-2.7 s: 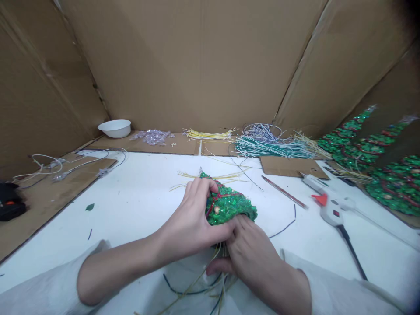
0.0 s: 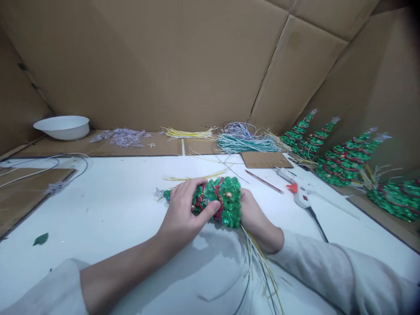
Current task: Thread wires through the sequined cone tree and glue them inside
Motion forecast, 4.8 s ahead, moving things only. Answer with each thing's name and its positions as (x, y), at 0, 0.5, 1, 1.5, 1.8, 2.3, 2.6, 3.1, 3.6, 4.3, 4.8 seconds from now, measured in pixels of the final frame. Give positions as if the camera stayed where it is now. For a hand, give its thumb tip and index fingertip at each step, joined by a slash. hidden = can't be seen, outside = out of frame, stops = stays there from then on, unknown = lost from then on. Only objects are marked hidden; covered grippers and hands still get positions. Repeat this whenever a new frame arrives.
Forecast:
green sequined cone tree with wires: (211, 200) (212, 199) (209, 199) (208, 201) (210, 203) (212, 208) (212, 209) (209, 207) (190, 198) (161, 189) (147, 192)
left hand: (216, 200)/(209, 185) (214, 200)/(209, 185) (209, 202)/(206, 190) (226, 216)/(203, 197) (228, 220)/(202, 200) (216, 230)/(201, 206) (220, 222)/(198, 211) (212, 219)/(196, 208) (179, 188)/(169, 182) (139, 176)/(155, 174) (126, 182)/(139, 176)
right hand: (215, 196)/(212, 199) (211, 200)/(211, 194) (211, 204)/(208, 204) (211, 214)/(210, 218) (213, 215)/(209, 221) (215, 230)/(197, 222) (213, 237)/(194, 224) (211, 236)/(196, 237) (236, 244)/(230, 249) unknown

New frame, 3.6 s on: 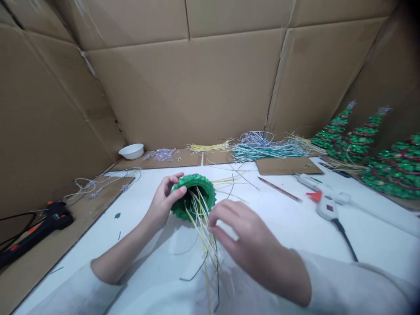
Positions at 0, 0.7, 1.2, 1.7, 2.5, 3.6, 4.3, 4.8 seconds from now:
green sequined cone tree with wires: (194, 195) (174, 188) (167, 189) (173, 193) (185, 197) (185, 195) (190, 199) (188, 201)
white hot glue gun: (322, 196) (320, 194) (319, 193) (288, 182) (244, 226) (201, 226) (253, 188) (203, 172)
left hand: (184, 187)/(180, 183) (161, 178)/(172, 177) (155, 182)/(163, 179) (164, 186)/(172, 183) (167, 192)/(176, 189) (169, 192)/(176, 189) (173, 193)/(175, 192) (177, 194)/(178, 191)

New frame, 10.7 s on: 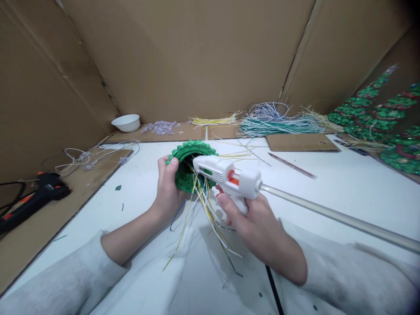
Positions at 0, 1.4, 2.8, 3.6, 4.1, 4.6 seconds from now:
white hot glue gun: (226, 176) (327, 161) (337, 166) stops
thin reddish metal tool: (292, 165) (292, 165) (288, 187) (209, 178) stops
right hand: (219, 195)/(215, 194) (321, 161)/(340, 175) (258, 184)/(256, 186) (198, 178)/(194, 171) (197, 175)/(192, 171) (197, 173)/(193, 172)

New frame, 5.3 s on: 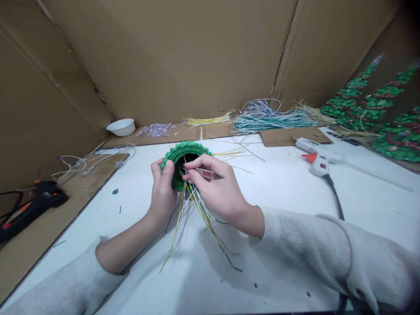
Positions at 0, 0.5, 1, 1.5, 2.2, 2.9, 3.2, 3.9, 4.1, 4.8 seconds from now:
thin reddish metal tool: (202, 173) (200, 179) (201, 181) (197, 181) (197, 181) (197, 185) (198, 187) (197, 184) (195, 185) (193, 193)
left hand: (169, 161)/(170, 163) (169, 162)/(170, 165) (168, 165)/(169, 165) (169, 163)/(172, 164) (172, 162)/(173, 166) (166, 164)/(168, 167) (166, 164)/(171, 165) (176, 167)/(175, 165) (175, 167)/(175, 166) (170, 166)/(171, 168)
right hand: (190, 171)/(186, 171) (189, 176)/(183, 179) (188, 176)/(187, 176) (188, 178)/(185, 170) (188, 177)/(180, 171) (187, 183)/(177, 180) (190, 183)/(183, 178) (189, 179)/(180, 175) (189, 182)/(178, 180) (186, 190)/(175, 188)

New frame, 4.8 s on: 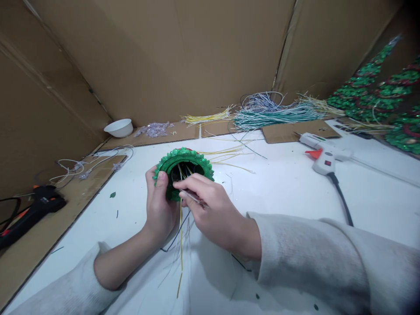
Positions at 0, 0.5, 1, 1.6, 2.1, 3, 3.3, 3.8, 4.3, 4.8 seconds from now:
thin reddish metal tool: (191, 196) (200, 197) (200, 207) (199, 198) (198, 187) (199, 187) (195, 193) (199, 192) (201, 187) (204, 179)
right hand: (182, 194)/(170, 193) (190, 191)/(181, 185) (189, 199)/(179, 200) (187, 189)/(177, 185) (186, 183)/(179, 178) (187, 185)/(179, 182) (185, 191)/(176, 192) (184, 190)/(177, 194) (185, 189)/(180, 195) (188, 186)/(183, 195)

